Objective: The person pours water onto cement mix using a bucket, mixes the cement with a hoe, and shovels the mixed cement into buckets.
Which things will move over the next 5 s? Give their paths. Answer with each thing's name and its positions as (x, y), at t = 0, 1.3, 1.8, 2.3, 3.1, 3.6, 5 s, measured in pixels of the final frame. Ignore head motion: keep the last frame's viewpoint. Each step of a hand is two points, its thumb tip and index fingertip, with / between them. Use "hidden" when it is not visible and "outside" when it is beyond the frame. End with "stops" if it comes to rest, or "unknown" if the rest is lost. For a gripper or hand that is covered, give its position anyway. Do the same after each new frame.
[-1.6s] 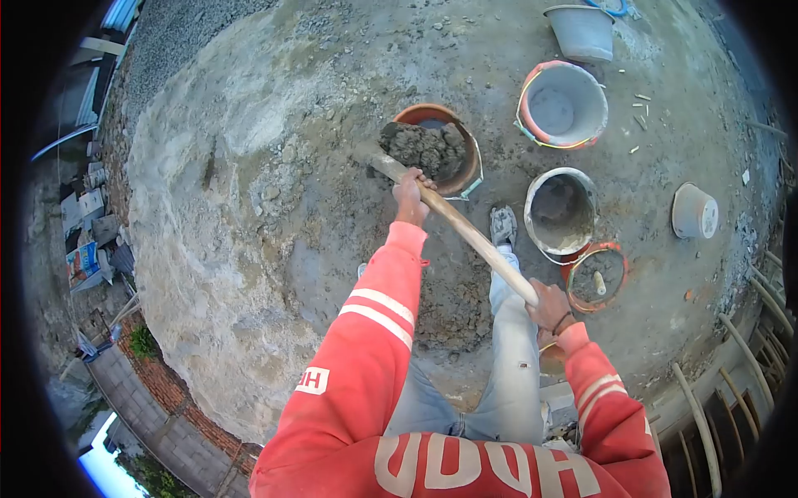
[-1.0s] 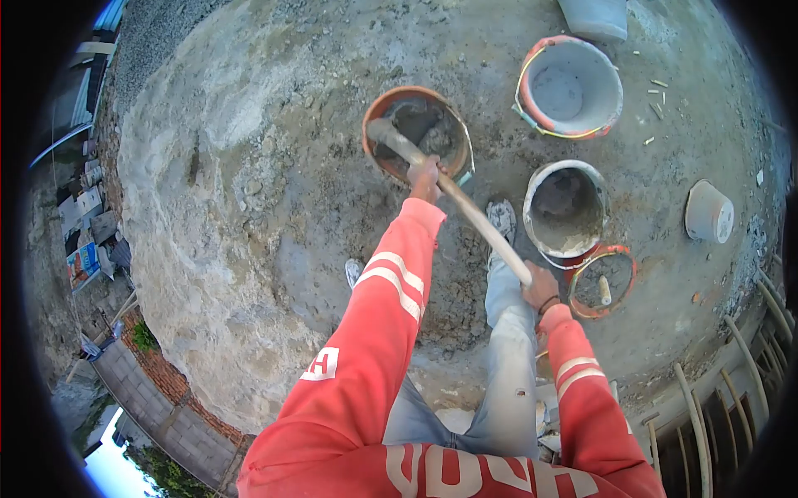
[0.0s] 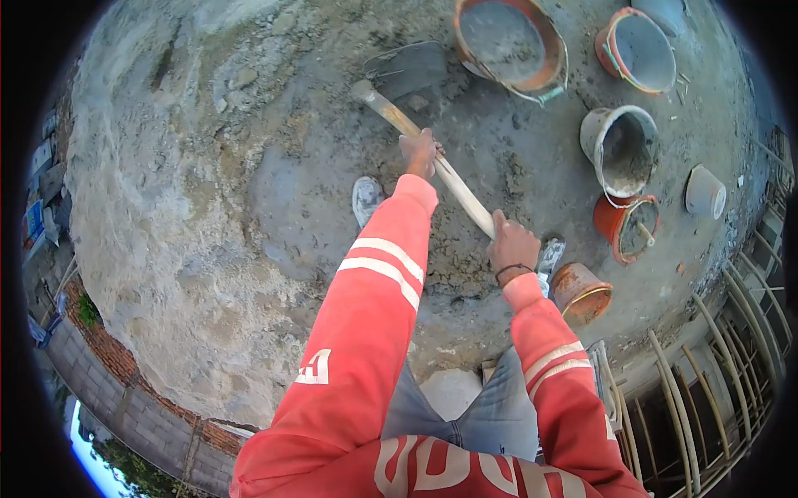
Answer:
wooden-handled hoe: (409, 129) (492, 300) (565, 81) (571, 95) (548, 78) (572, 134) (485, 333)
left hand: (430, 131)/(425, 135) (493, 257)/(490, 259) (509, 29)/(504, 33) (574, 45)/(568, 48) (547, 46)/(541, 45) (567, 80)/(564, 75) (467, 333)/(472, 328)
right hand: (503, 235)/(502, 226) (510, 406)/(522, 393) (650, 352)/(657, 325) (630, 244)/(631, 231) (605, 223)/(603, 209) (533, 364)/(548, 333) (408, 313)/(411, 317)

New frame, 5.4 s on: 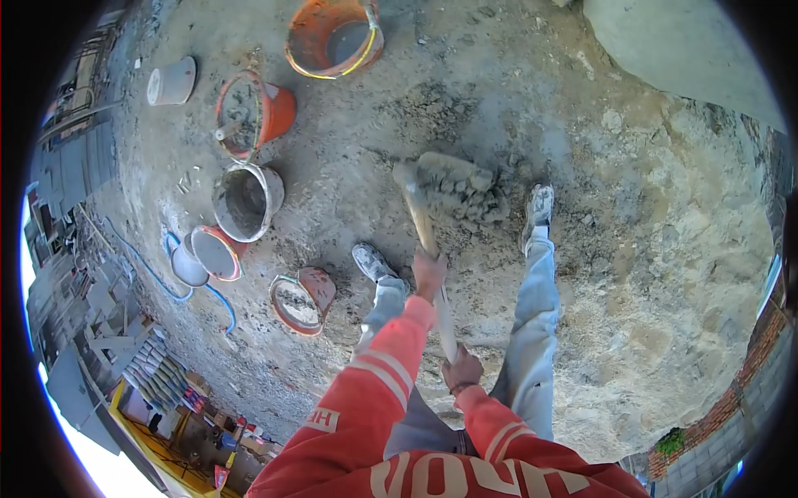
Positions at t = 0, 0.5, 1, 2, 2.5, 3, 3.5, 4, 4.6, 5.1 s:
wooden-handled hoe: (424, 234) (420, 123) (402, 257) (420, 275) (390, 189) (400, 200) (379, 238) (186, 68) (342, 26) (371, 44)
left hand: (444, 253)/(429, 249) (434, 144)/(428, 145) (424, 281)/(414, 279) (433, 298)/(415, 290) (417, 211)/(398, 213) (423, 225)/(404, 220) (406, 207)/(409, 212) (244, 58)/(244, 62) (316, 11)/(315, 15) (340, 23)/(337, 28)
right hand: (446, 361)/(457, 345) (444, 256)/(457, 234) (432, 380)/(439, 369) (435, 391)/(441, 382) (457, 340)/(462, 332) (423, 327)/(430, 325) (343, 305)/(350, 307) (49, 204)/(80, 140) (517, 57)/(508, 39) (531, 74)/(512, 55)

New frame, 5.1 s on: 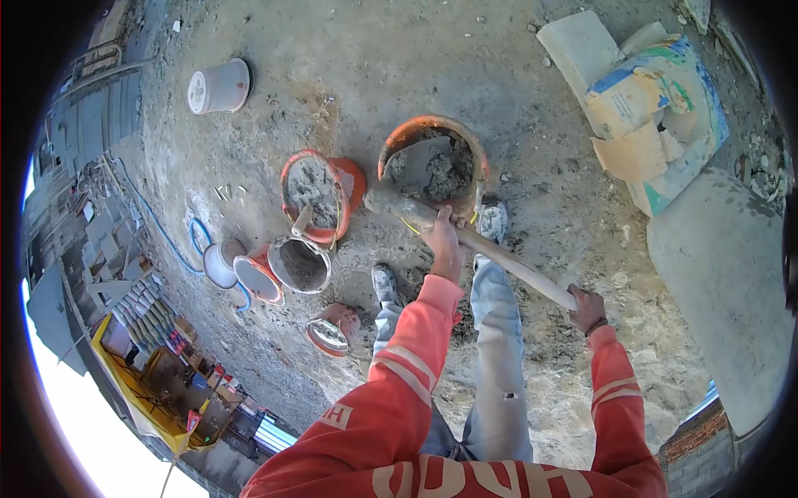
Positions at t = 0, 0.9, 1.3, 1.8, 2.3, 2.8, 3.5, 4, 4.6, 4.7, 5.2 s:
wooden-handled hoe: (469, 237) (371, 365) (391, 326) (410, 367) (414, 384) (388, 357) (465, 352) (477, 349) (432, 392) (427, 388) (400, 323)
left hand: (450, 202)/(445, 207) (368, 325)/(365, 322) (395, 293)/(389, 289) (417, 336)/(413, 336) (429, 353)/(429, 354) (391, 327)/(390, 327) (489, 333)/(488, 326) (474, 352)/(471, 346) (439, 368)/(438, 368) (437, 361)/(436, 361) (412, 348)/(409, 341)
right hand: (566, 311)/(564, 288) (429, 465)/(434, 456) (396, 380)/(409, 369) (411, 412)/(422, 402) (396, 424)/(405, 425) (408, 431)/(419, 424) (431, 403)/(447, 396) (424, 409)/(438, 403) (414, 424)/(415, 426) (405, 424)/(406, 427) (367, 404)/(378, 396)

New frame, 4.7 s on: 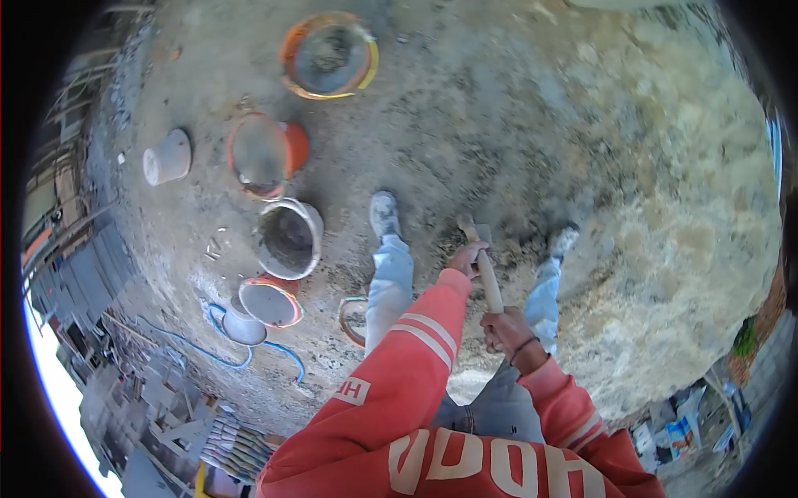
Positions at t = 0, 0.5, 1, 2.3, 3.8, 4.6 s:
wooden-handled hoe: (485, 266) (323, 106) (372, 125) (515, 269) (464, 172) (447, 313)
left hand: (482, 241)/(483, 245) (342, 103)/(336, 103) (387, 74)/(381, 70) (514, 279)/(506, 280) (472, 131)/(464, 131) (453, 321)/(450, 323)
right hand: (480, 322)/(485, 328) (399, 315)/(408, 292) (411, 270)/(423, 247) (484, 358)/(490, 354) (473, 274)/(489, 251) (474, 384)/(476, 377)

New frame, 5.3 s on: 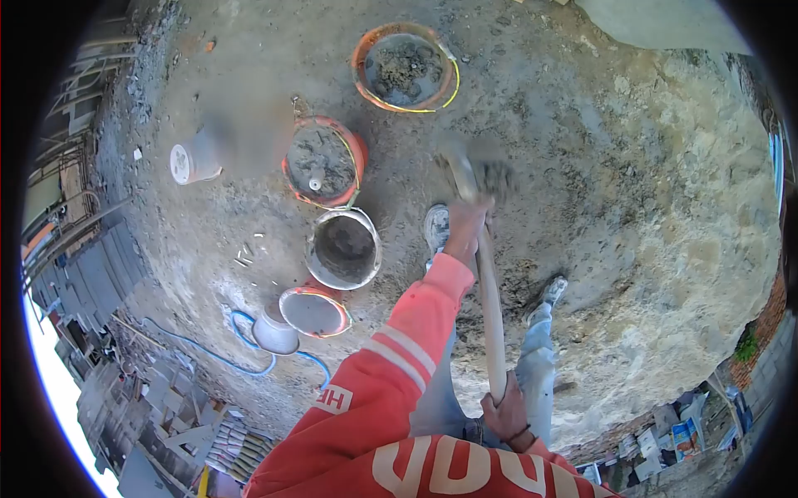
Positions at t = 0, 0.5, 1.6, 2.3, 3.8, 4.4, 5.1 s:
wooden-handled hoe: (481, 239) (446, 161) (505, 306) (574, 298) (466, 190) (475, 99) (533, 273)
left hand: (491, 201)/(485, 201) (459, 113)/(450, 108) (498, 310)/(494, 312) (561, 309)/(557, 298) (452, 135)/(449, 141) (450, 63)/(443, 66) (510, 283)/(510, 283)
right hand: (487, 390)/(500, 377) (474, 258)/(482, 249) (516, 375)/(516, 373) (533, 368)/(534, 362) (554, 361)/(567, 329) (579, 164)/(573, 150) (630, 186)/(617, 186)

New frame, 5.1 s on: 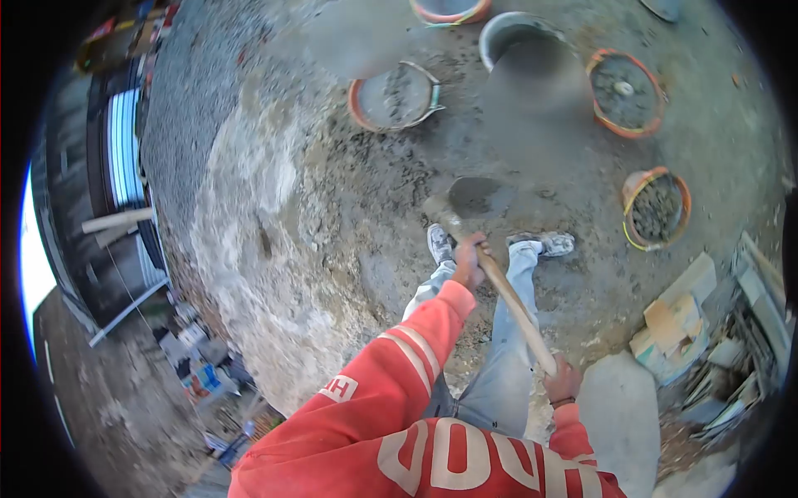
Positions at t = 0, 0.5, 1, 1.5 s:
wooden-handled hoe: (486, 263) (347, 175) (401, 230) (364, 227)
left hand: (480, 236)/(479, 234) (340, 158)/(341, 160) (423, 238)/(418, 239) (383, 223)/(380, 227)
right hand: (548, 367)/(551, 357) (383, 196)/(382, 192) (452, 297)/(454, 285) (433, 253)/(429, 246)

